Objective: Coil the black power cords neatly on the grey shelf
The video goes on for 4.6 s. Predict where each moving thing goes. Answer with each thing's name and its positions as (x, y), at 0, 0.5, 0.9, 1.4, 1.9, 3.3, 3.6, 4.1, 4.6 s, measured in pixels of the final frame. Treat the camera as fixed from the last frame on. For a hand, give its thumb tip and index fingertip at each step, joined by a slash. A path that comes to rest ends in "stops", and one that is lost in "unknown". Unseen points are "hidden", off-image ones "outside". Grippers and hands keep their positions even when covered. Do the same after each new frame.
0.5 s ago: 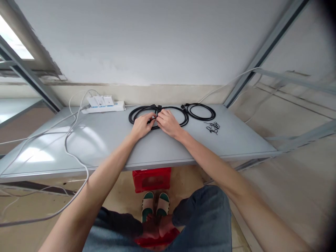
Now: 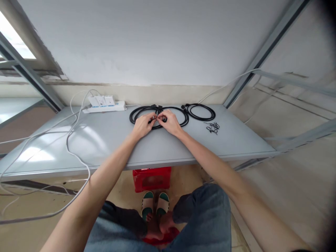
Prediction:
left hand: (156, 120)/(158, 119) (155, 119)/(155, 121) (154, 120)/(155, 122) (153, 119)/(155, 121) (154, 119)/(156, 119) (152, 117)/(154, 116) (152, 116)/(153, 115) (152, 116)/(154, 115) (148, 112)/(149, 111)

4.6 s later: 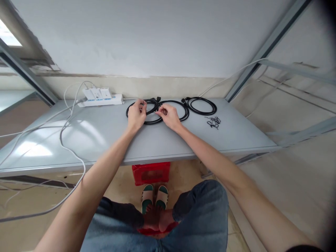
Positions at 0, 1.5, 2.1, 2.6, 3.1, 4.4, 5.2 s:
black coiled power cord: (142, 109) (130, 97) (97, 122) stops
left hand: (146, 106)/(148, 104) (141, 105)/(135, 112) (110, 131)/(105, 131) (92, 132)/(92, 116) (95, 134)/(96, 118) (86, 124)/(83, 112) (88, 124)/(88, 114)
right hand: (153, 110)/(159, 114) (226, 116)/(222, 116) (224, 119)/(220, 114) (217, 116)/(218, 105) (213, 116)/(214, 106) (209, 118)/(208, 110) (211, 118)/(211, 111)

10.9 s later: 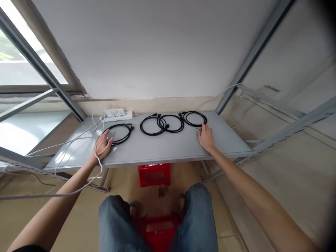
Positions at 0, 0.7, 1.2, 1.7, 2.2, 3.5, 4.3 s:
black coiled power cord: (117, 134) (117, 134) (117, 134) (117, 134) (117, 134) (149, 126) (150, 127)
left hand: (112, 139)/(109, 130) (112, 138)/(109, 130) (112, 139)/(109, 130) (113, 143)/(113, 134) (116, 144)/(117, 137) (159, 135)/(158, 137) (159, 137)/(156, 139)
right hand: (199, 130)/(202, 124) (198, 130)/(201, 123) (198, 130)/(201, 124) (198, 131)/(202, 125) (199, 130)/(203, 123) (208, 133)/(205, 129) (197, 131)/(197, 131)

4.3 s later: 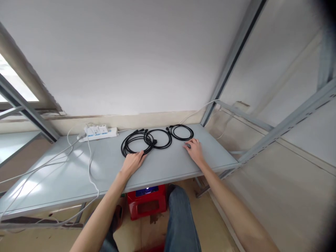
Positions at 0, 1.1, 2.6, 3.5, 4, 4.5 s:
black coiled power cord: (136, 144) hidden (143, 150) (141, 153) (143, 153) (133, 153)
right hand: (185, 145)/(185, 145) (185, 143)/(186, 141) (142, 137)/(141, 138) (150, 139)/(161, 140) (152, 137)/(155, 142) (145, 141)/(149, 151)

